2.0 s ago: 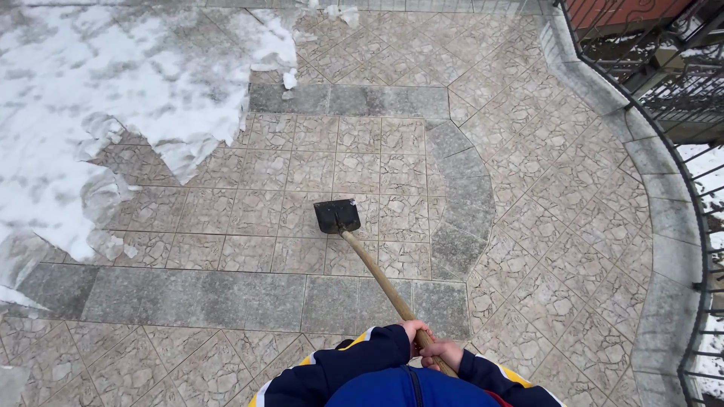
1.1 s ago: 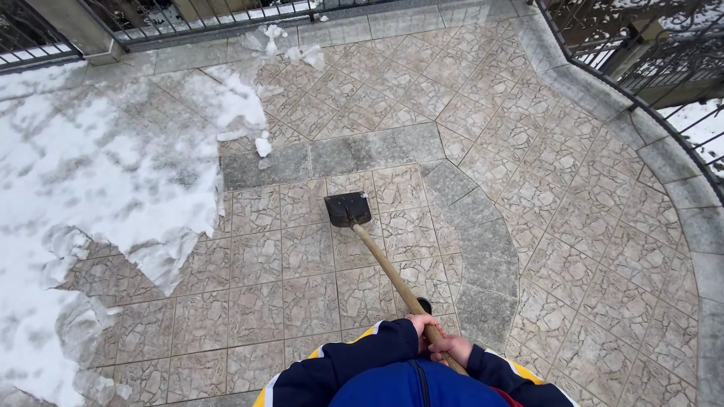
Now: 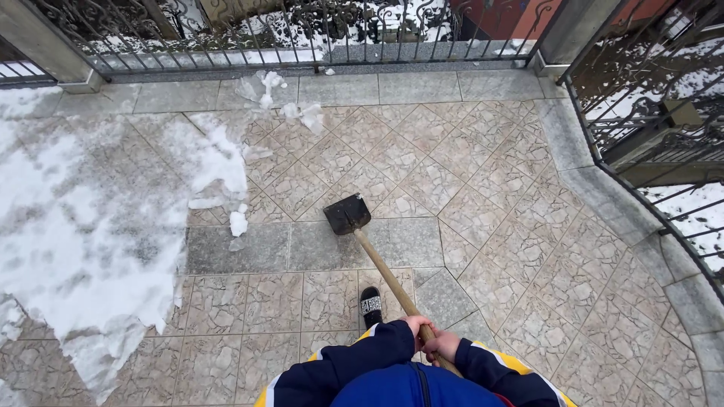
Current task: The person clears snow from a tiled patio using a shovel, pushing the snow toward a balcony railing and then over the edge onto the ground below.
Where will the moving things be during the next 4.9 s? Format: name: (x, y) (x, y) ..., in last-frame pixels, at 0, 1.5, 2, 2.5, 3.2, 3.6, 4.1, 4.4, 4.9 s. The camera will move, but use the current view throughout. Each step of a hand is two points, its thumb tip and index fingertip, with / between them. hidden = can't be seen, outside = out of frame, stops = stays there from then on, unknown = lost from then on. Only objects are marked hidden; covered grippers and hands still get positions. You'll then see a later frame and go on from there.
black shovel with wooden handle: (377, 258) (378, 87) (354, 50) (337, 19) (313, 2) outside (257, 7) (265, 1) outside
left hand: (431, 321)/(433, 324) (429, 114)/(429, 115) (402, 64)/(397, 72) (384, 23)/(381, 33) (359, 4)/(358, 12) outside/(323, 8) (297, 6)/(299, 21) outside/(305, 5) outside/(347, 2)
right hand: (423, 351)/(423, 344) (431, 115)/(431, 117) (405, 71)/(409, 68) (391, 27)/(394, 24) outside outside (300, 4)/(302, 9) outside outside

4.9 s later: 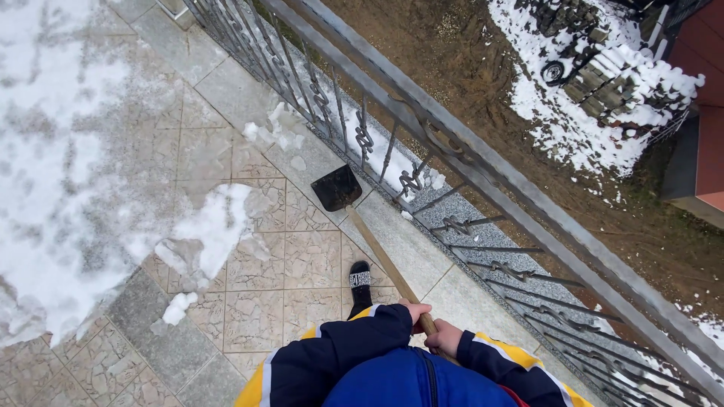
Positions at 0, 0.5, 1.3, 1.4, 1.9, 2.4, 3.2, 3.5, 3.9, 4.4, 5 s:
black shovel with wooden handle: (372, 242) (398, 287) (365, 314) (359, 321) (323, 346) (311, 299) (301, 293) (291, 320) (305, 341) (351, 333) (402, 281)
left hand: (432, 306)/(421, 306) (441, 388)/(425, 375) (370, 406)/(360, 395) outside/(356, 405) outside (278, 388)/(279, 370) (265, 372)/(262, 372) (269, 400)/(259, 398) outside outside (403, 364)/(412, 344)
right hand: (427, 345)/(431, 337) outside outside outside outside (257, 397)/(262, 396) outside outside outside outside outside

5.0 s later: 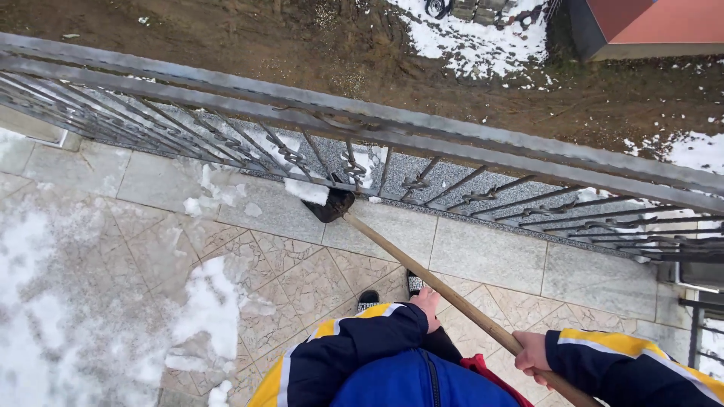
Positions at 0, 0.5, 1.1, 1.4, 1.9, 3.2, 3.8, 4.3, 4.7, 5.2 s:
black shovel with wooden handle: (396, 252) (397, 244) (384, 236) (353, 221) (331, 210) (264, 196) (249, 221) (300, 281) (307, 351) outside
left hand: (438, 322)/(436, 300) (476, 286)/(446, 277) (451, 268)/(439, 262) (414, 248)/(403, 244) (399, 236)/(396, 236) (326, 209)/(327, 216) (332, 227)/(336, 236) (379, 251)/(388, 254) (387, 285)/(389, 289) (370, 347)/(375, 348)

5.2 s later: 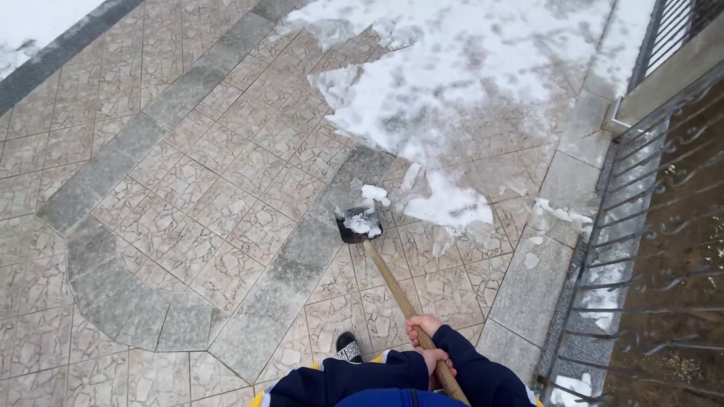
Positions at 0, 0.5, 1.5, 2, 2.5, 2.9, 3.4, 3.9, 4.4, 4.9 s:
black shovel with wooden handle: (384, 269) (319, 224) (197, 142) (124, 111) (83, 69) (50, 55) outside outside outside outside
left hand: (449, 355)/(450, 361) (388, 278)/(389, 281) (274, 150)/(274, 150) (201, 117)/(201, 116) (150, 65)/(149, 64) (120, 49)/(120, 48) (55, 27)/(54, 25) (19, 2)/(19, 1) outside outside
right hand: (404, 321)/(410, 326) (346, 262)/(352, 269) (241, 161)/(245, 159) (174, 132)/(178, 129) (130, 86)/(133, 83) (96, 68)/(99, 64) (42, 50)/(46, 48) (7, 26)/(10, 23) outside outside

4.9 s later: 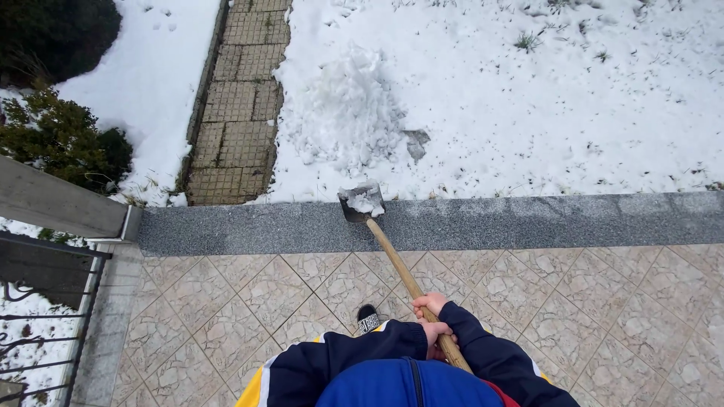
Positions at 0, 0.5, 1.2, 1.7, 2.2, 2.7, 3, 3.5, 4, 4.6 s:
black shovel with wooden handle: (391, 252) (387, 169) (391, 21) (358, 37) (373, 44) (396, 91) (413, 123) (429, 208) (426, 294) (440, 405)
left hand: (452, 332)/(455, 335) (440, 236)/(440, 237) (427, 69)/(425, 72) (382, 68)/(387, 69) (395, 84)/(395, 92) (391, 131)/(387, 138) (382, 169)/(381, 171) (359, 239)/(365, 239) (334, 286)/(334, 286) (390, 338)/(395, 329)
right hand: (412, 302)/(416, 308) (403, 213)/(407, 218) (412, 75)/(420, 70) (371, 85)/(383, 87) (377, 83)/(381, 83) (386, 130)/(388, 133) (387, 161)/(387, 167) (382, 235)/(381, 242) (368, 292)/(362, 296) (387, 356)/(381, 355)

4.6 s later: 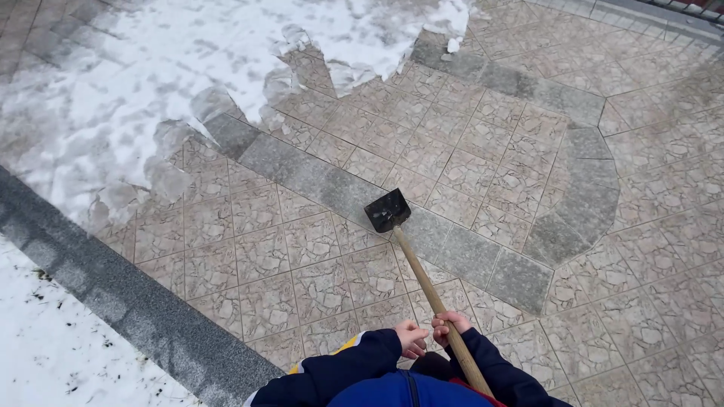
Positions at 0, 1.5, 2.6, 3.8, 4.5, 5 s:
black shovel with wooden handle: (413, 260) (472, 92) (490, 47) outside outside outside
left hand: (431, 330)/(421, 333) (490, 132)/(486, 135) (505, 69)/(488, 80) (503, 1)/(492, 13) outside outside
right hand: (436, 315)/(441, 318) (480, 140)/(480, 141) (502, 68)/(501, 70) (498, 2)/(499, 4) outside outside

